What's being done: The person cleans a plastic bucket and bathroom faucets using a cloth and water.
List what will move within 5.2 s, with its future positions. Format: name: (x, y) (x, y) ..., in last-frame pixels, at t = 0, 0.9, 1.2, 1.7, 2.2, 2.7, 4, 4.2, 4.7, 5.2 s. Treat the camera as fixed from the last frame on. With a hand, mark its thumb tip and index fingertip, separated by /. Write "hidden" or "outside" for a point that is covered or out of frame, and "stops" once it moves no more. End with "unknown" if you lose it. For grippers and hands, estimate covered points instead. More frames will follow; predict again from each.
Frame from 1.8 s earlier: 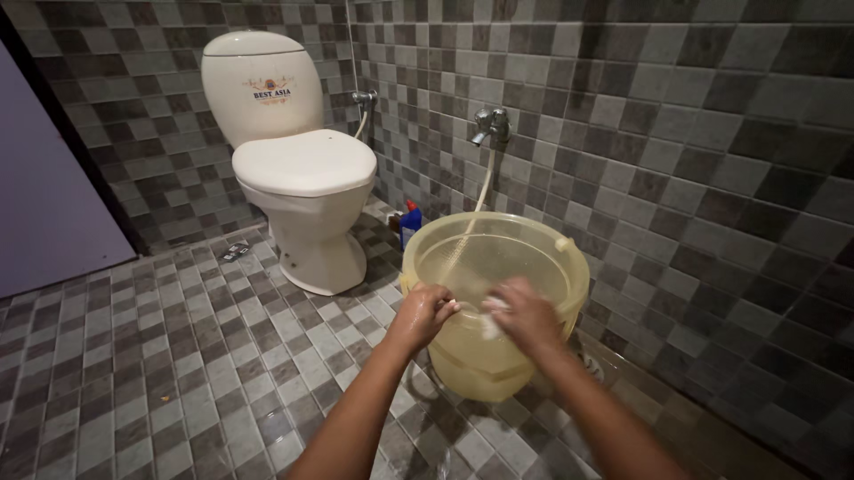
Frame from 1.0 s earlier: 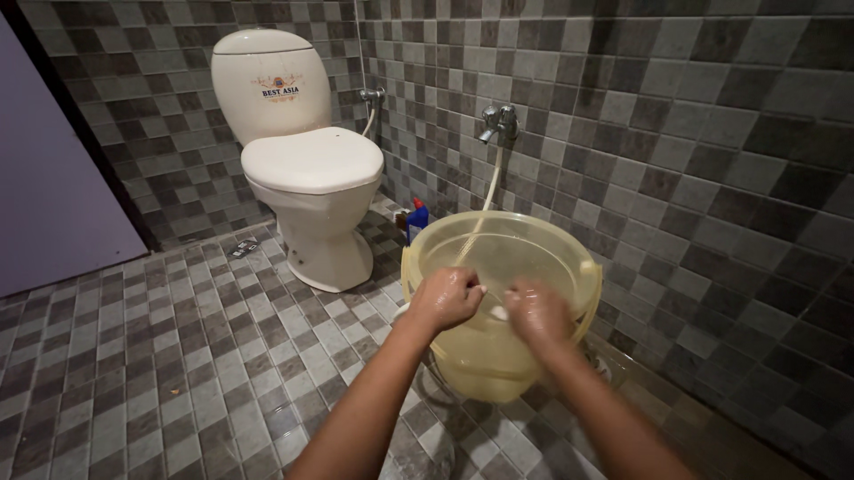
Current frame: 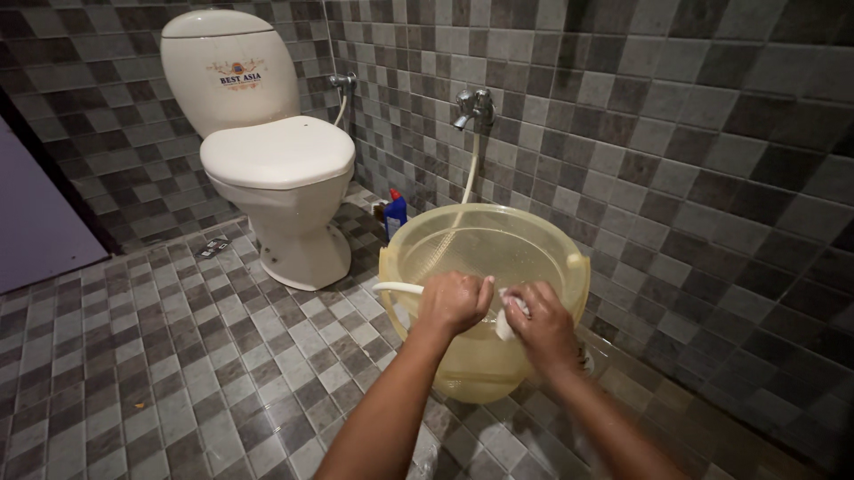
translucent yellow plastic bucket: (483, 296) (460, 289) (463, 290) (462, 288) (461, 287) (459, 283) (480, 294) (479, 294) (482, 293) (492, 294)
small white cloth: (508, 317) (470, 301) (504, 295) (520, 273) (504, 289) (471, 295) (528, 288) (492, 292) (467, 294) (485, 290)
white hose with hand sprayer: (424, 289) (397, 290) (396, 292) (396, 292) (395, 292) (396, 292) (361, 291) (363, 297) (357, 302) (373, 300)
left hand: (490, 278)/(475, 299) (451, 263)/(442, 283) (451, 267)/(442, 290) (450, 268)/(442, 289) (447, 267)/(440, 290) (447, 264)/(441, 286) (396, 263)/(385, 283) (394, 265)/(386, 286) (379, 269)/(375, 291) (389, 266)/(389, 288)
right hand: (513, 299)/(516, 293) (482, 292)/(482, 287) (510, 286)/(513, 285) (519, 275)/(520, 265) (508, 289)/(506, 282) (470, 298)/(475, 292) (541, 289)/(536, 287) (507, 291)/(500, 287) (479, 304)/(474, 295) (496, 296)/(492, 290)

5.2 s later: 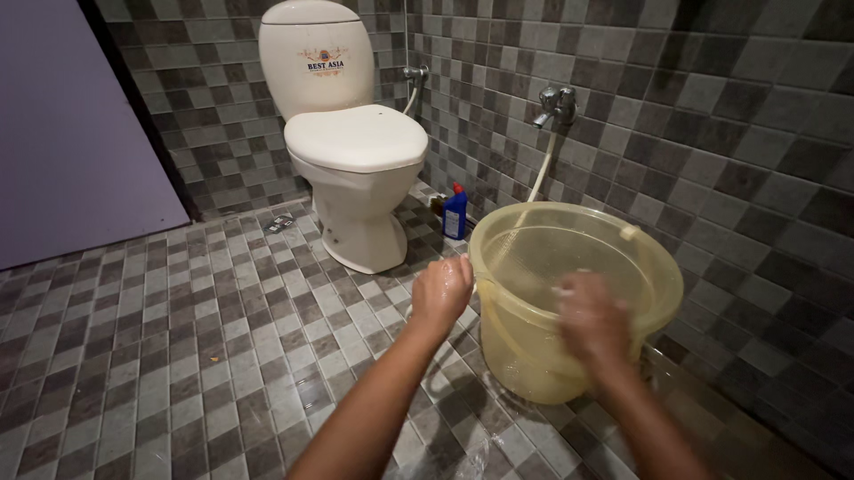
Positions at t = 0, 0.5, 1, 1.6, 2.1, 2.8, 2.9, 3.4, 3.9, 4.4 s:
small white cloth: (560, 291) (487, 258) (478, 254) (500, 271) (481, 248) (484, 250) (481, 248) (496, 255) (523, 283) (537, 271)
white hose with hand sprayer: (446, 288) (467, 316) (464, 285) (472, 288) (459, 266) (468, 294) (459, 267) (471, 270) (490, 287) (481, 302)
left hand: (465, 256)/(462, 278) (497, 258)/(473, 269) (486, 262)/(465, 254) (522, 283)/(487, 256) (491, 256)/(471, 239) (493, 261)/(478, 237) (491, 257)/(472, 242) (502, 267)/(490, 242) (526, 295)/(511, 273) (554, 261)/(519, 256)
right hand: (573, 298)/(567, 292) (489, 279)/(499, 238) (490, 330)/(505, 303) (502, 326)/(514, 283) (553, 342)/(570, 315) (522, 327)/(555, 319) (532, 329)/(563, 322) (540, 327)/(561, 316) (535, 324)/(560, 317) (523, 287)/(522, 269)

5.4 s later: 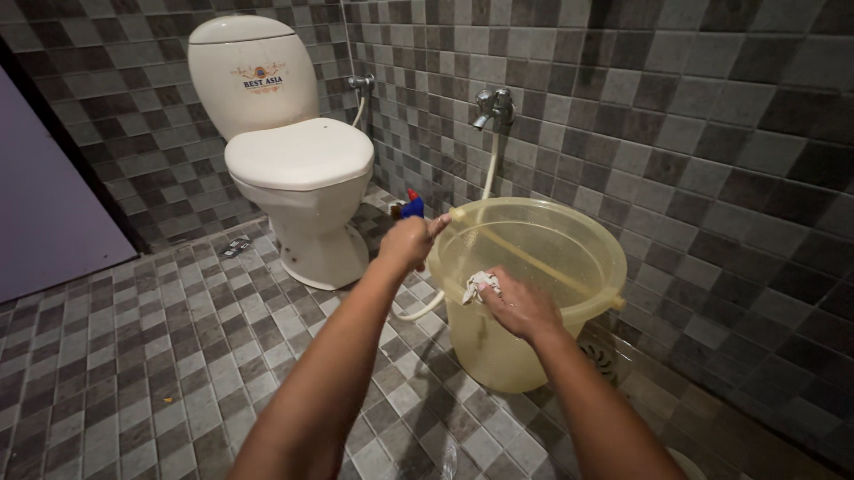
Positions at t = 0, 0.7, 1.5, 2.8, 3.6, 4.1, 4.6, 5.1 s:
translucent yellow plastic bucket: (524, 291) (527, 289) (526, 291) (527, 298) (543, 247) (520, 238) (525, 237) (535, 225)
small white cloth: (480, 285) (480, 286) (479, 288) (583, 216) (658, 317) (612, 323) (603, 318) (605, 314)
white hose with hand sprayer: (420, 264) (412, 201) (394, 220) (437, 245) (397, 208) (405, 260) (412, 210) (429, 270)
left hand: (446, 217)/(436, 242) (433, 203)/(424, 208) (407, 227)/(399, 230) (454, 221)/(434, 231) (424, 170)/(406, 177) (459, 155)/(435, 164) (498, 180)/(486, 188) (454, 272)/(445, 282)
right hand: (484, 286)/(492, 276) (484, 289)/(496, 282) (484, 290)/(493, 279) (562, 232)/(593, 215) (635, 296)/(626, 285) (600, 307)/(585, 299) (589, 294)/(568, 299) (597, 288)/(574, 291)

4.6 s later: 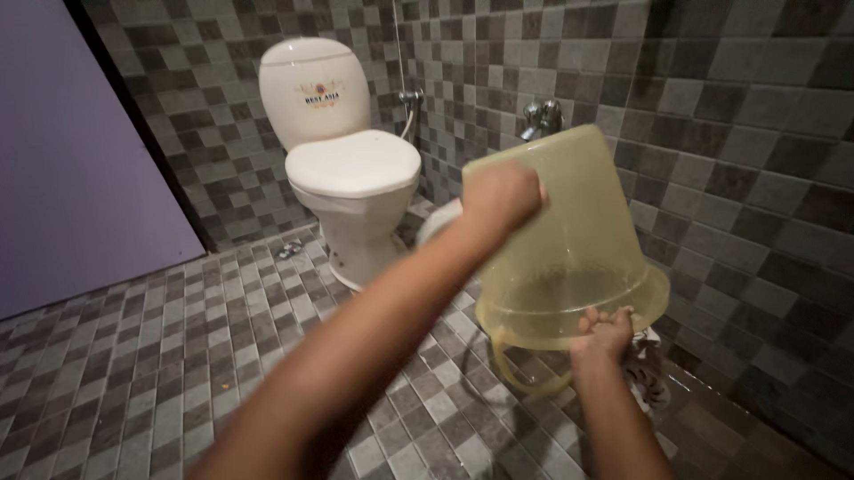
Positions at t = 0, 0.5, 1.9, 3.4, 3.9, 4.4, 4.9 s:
translucent yellow plastic bucket: (563, 247) (574, 235) (553, 259) (552, 260) (561, 226) (581, 286) (555, 295)
small white cloth: (645, 335) (647, 330) (654, 336) (676, 269) (711, 177) (547, 251) (521, 302)
white hose with hand sprayer: (451, 213) (465, 273) (417, 194) (411, 274) (403, 301) (406, 179) (418, 165)
left hand: (537, 186)/(525, 194) (489, 276)/(480, 286) (447, 175)/(438, 182) (449, 254)/(433, 268) (395, 289)/(382, 306) (452, 171)/(428, 174) (446, 159)/(441, 164)
right hand: (630, 308)/(608, 312) (639, 302)/(614, 304) (633, 314)/(612, 320) (613, 268)/(660, 262) (645, 203)/(697, 199) (550, 275)/(570, 237) (530, 327)/(535, 294)

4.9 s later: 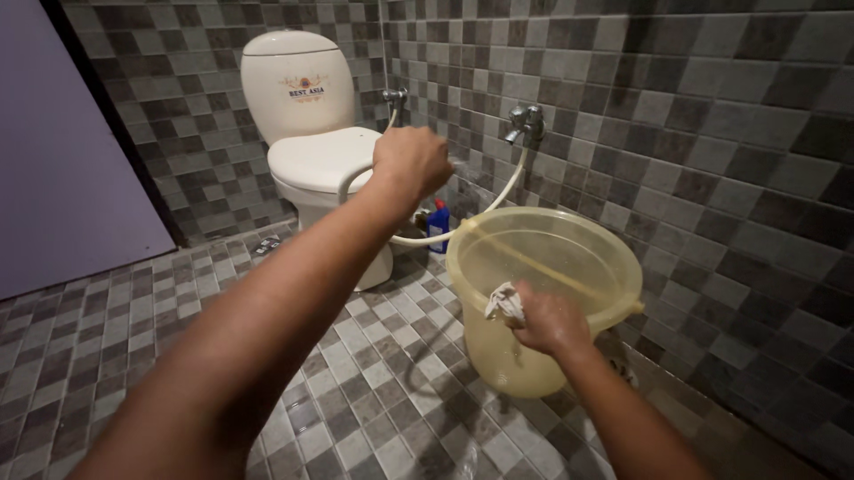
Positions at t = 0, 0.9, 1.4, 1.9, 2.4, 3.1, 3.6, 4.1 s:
translucent yellow plastic bucket: (538, 296) (537, 302) (535, 306) (537, 306) (536, 305) (530, 303) (551, 303) (525, 280)
small white cloth: (504, 303) (512, 294) (509, 302) (515, 302) (509, 302) (508, 319) (586, 273) (651, 270)
white hose with hand sprayer: (407, 167) (431, 226) (440, 242) (443, 285) (405, 290) (436, 317) (455, 298) (413, 293)
left hand: (435, 161)/(429, 166) (485, 217)/(474, 225) (499, 228)/(490, 234) (504, 280)/(488, 285) (436, 283)/(422, 289) (438, 283)/(437, 294) (452, 295)/(445, 311) (443, 266)/(428, 279)
right hand: (514, 327)/(519, 295) (497, 301)/(523, 317) (495, 303)/(514, 309) (497, 305)/(512, 312) (500, 306)/(517, 319) (512, 361)/(520, 315) (559, 294)/(600, 275) (606, 271)/(647, 289)

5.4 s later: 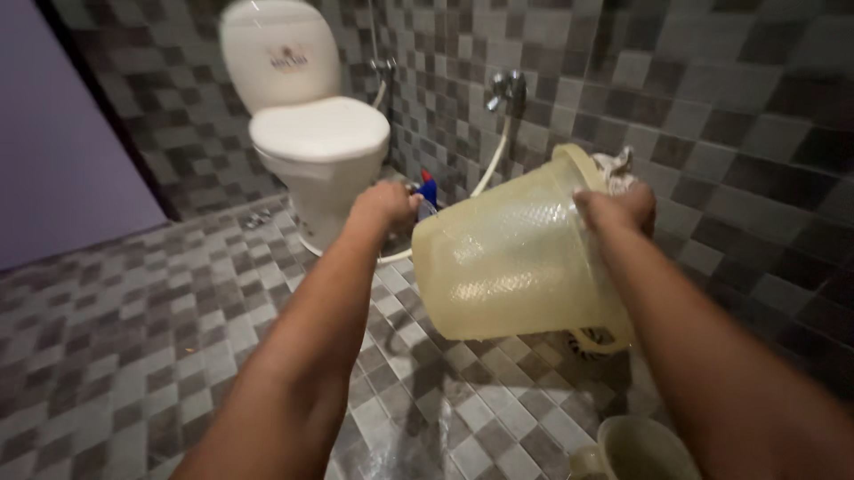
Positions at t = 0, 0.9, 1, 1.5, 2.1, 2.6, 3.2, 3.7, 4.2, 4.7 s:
translucent yellow plastic bucket: (520, 260) (527, 280) (515, 276) (512, 234) (586, 190) (600, 170) (592, 195) (540, 214) (495, 189) (606, 152)
small white cloth: (615, 169) (554, 172) (548, 187) (608, 195) (769, 162) (816, 172) (789, 167) (694, 173) (663, 148) (547, 150)
white hose with hand sprayer: (404, 200) (459, 203) (452, 199) (392, 207) (411, 162) (400, 80) (410, 69) (346, 33) (332, 69) (362, 18)
left hand: (420, 197)/(406, 200) (478, 182)/(460, 198) (482, 182)/(463, 197) (481, 182)/(455, 201) (451, 152)/(430, 186) (514, 48)/(481, 95) (532, 60)/(492, 110) (441, 24)/(418, 65) (436, 80)/(407, 119) (469, 11)/(444, 53)
right hand: (579, 199)/(624, 192) (540, 201)/(546, 206) (535, 213)/(535, 215) (569, 217)/(594, 213) (684, 170)/(734, 187) (731, 167)/(740, 179) (716, 184)/(733, 190) (633, 187)/(706, 186) (598, 168)/(684, 158) (571, 191)/(608, 132)

